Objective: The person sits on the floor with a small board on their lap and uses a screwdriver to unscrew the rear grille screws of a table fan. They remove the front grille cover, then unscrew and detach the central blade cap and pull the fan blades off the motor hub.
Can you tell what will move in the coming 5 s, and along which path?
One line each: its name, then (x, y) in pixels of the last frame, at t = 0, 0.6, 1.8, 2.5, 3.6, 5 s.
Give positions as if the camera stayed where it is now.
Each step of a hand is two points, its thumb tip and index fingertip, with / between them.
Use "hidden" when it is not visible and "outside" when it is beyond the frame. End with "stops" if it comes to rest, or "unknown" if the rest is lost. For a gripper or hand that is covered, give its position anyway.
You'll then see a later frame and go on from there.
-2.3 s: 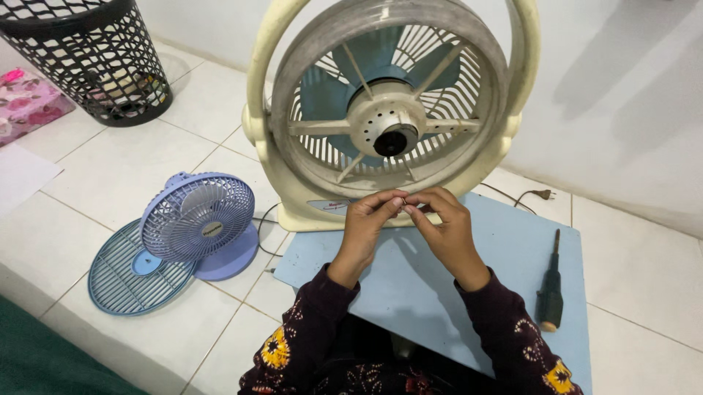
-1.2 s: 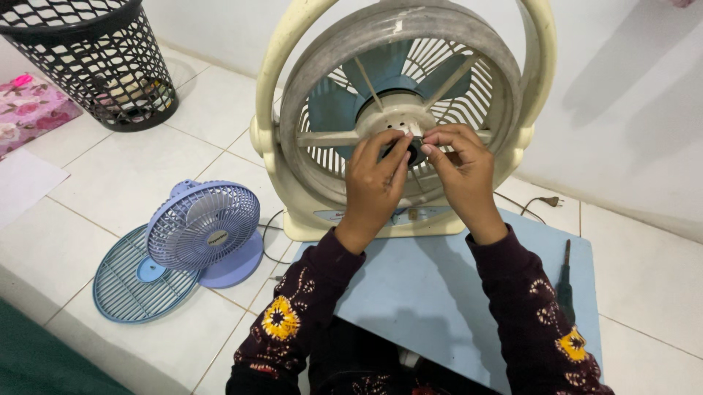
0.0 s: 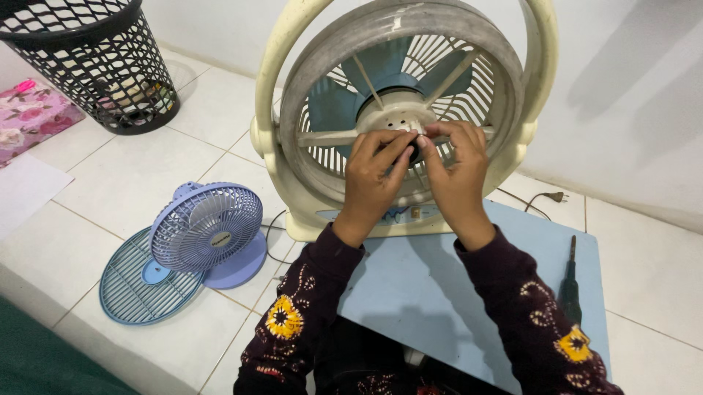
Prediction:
dark green screwdriver: (570, 287) (570, 287) (567, 295) (576, 271) (479, 250) (503, 263)
right hand: (421, 142)/(428, 132) (424, 143)/(428, 139) (563, 271)/(580, 267) (571, 265)/(563, 260) (466, 239)/(456, 222) (473, 234)/(458, 210)

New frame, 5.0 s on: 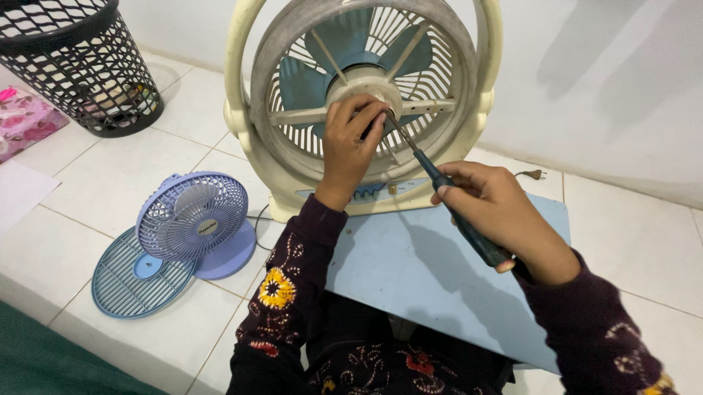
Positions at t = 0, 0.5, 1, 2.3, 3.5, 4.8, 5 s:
dark green screwdriver: (448, 190) (438, 171) (447, 189) (440, 186) (440, 194) (448, 174) (447, 173)
right hand: (437, 187)/(424, 170) (440, 187)/(445, 169) (453, 174)/(426, 174) (427, 192)/(431, 169) (435, 179)/(420, 176) (448, 187)/(446, 158) (446, 184)/(444, 155)

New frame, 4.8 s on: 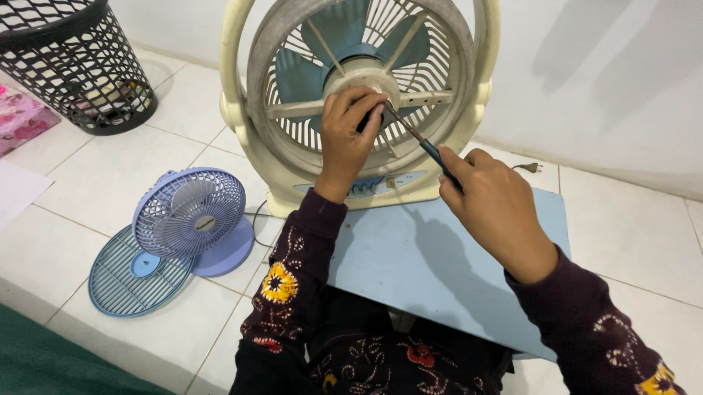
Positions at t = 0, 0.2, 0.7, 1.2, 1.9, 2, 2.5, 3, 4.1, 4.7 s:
dark green screwdriver: (445, 166) (444, 164) (428, 140) (443, 180) (433, 186) (433, 185) (428, 190) (432, 188) (422, 188) (444, 213)
left hand: (381, 108)/(384, 96) (380, 109)/(383, 96) (379, 108)/(382, 95) (382, 109)/(384, 98) (382, 109)/(385, 96) (383, 110)/(385, 96) (381, 109)/(379, 99) (379, 110)/(384, 98) (373, 109)/(379, 94) (391, 163)/(404, 146)
right hand: (445, 179)/(442, 149) (443, 176)/(441, 146) (443, 161)/(446, 144) (442, 158)/(431, 159) (434, 159)/(417, 169) (431, 156)/(411, 165) (416, 168)/(416, 168) (431, 163)/(417, 154) (416, 159)/(405, 168) (419, 196)/(417, 191)

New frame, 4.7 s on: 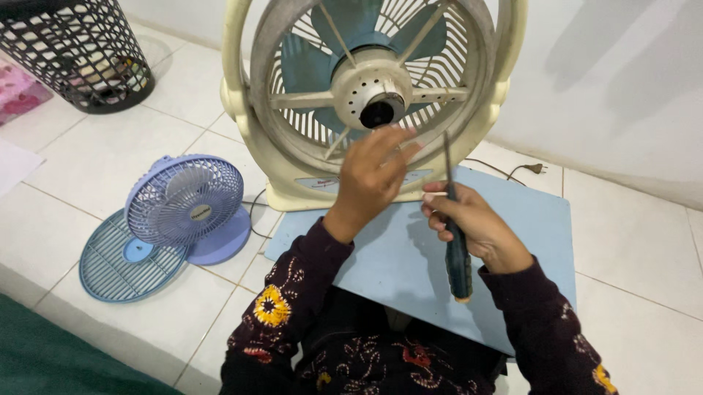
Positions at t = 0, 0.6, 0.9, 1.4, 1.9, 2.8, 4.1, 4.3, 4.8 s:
dark green screwdriver: (454, 216) (446, 217) (453, 200) (450, 191) (455, 190) (472, 181) (479, 170) (480, 164) (482, 161)
left hand: (403, 162)/(417, 145) (412, 177)/(423, 164) (420, 150)/(429, 139) (417, 138)/(428, 125) (419, 130)/(421, 116) (400, 133)/(401, 118) (275, 95)/(237, 77) (281, 100)/(238, 85) (281, 103)/(237, 87)
right hand: (428, 198)/(426, 192) (474, 208)/(456, 190) (460, 254)/(476, 212) (448, 240)/(476, 209) (455, 231)/(483, 199) (481, 220)/(514, 197) (497, 212)/(519, 182) (527, 186)/(512, 186) (503, 207)/(530, 179)

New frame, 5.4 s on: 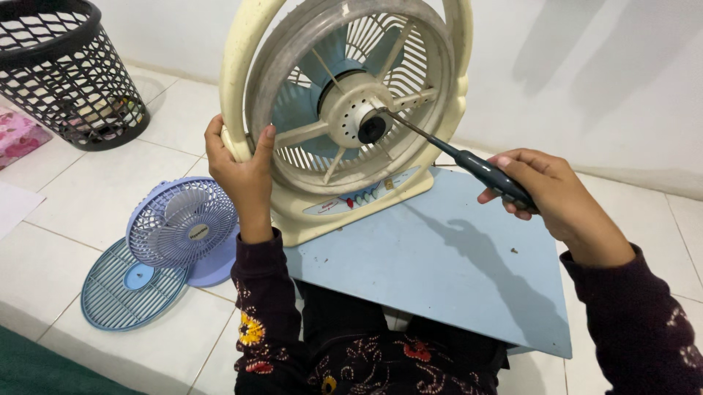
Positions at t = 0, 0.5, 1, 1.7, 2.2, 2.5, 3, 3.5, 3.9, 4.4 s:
right hand: (501, 160)/(484, 169) (499, 188)/(495, 183) (506, 171)/(501, 158) (482, 176)/(480, 177) (465, 209)/(486, 169) (495, 179)/(491, 153) (488, 161)/(482, 152) (483, 191)/(491, 175) (477, 181)/(480, 159) (480, 163)/(472, 161)

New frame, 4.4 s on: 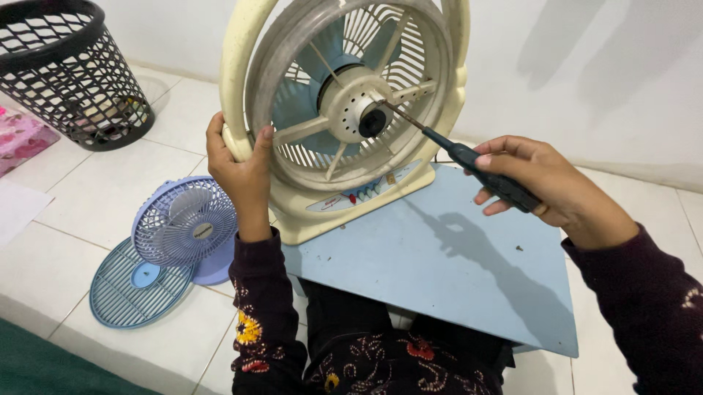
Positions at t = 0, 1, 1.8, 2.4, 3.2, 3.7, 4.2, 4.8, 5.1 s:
dark green screwdriver: (465, 157) (454, 161) (460, 159) (473, 141) (466, 158) (467, 153) (466, 165) (465, 160) (470, 149)
left hand: (270, 127)/(228, 112) (349, 152)/(331, 114) (352, 155)/(334, 116) (352, 157)/(334, 117) (351, 157)/(333, 116) (352, 158)/(335, 118) (352, 158)/(335, 119) stops
right hand: (482, 158)/(474, 156) (465, 190)/(471, 158) (477, 189)/(490, 172) (493, 164)/(490, 135) (476, 186)/(487, 164) (473, 164)/(481, 151) (468, 184)/(473, 176) (473, 179)/(488, 151) (480, 167)/(495, 164)

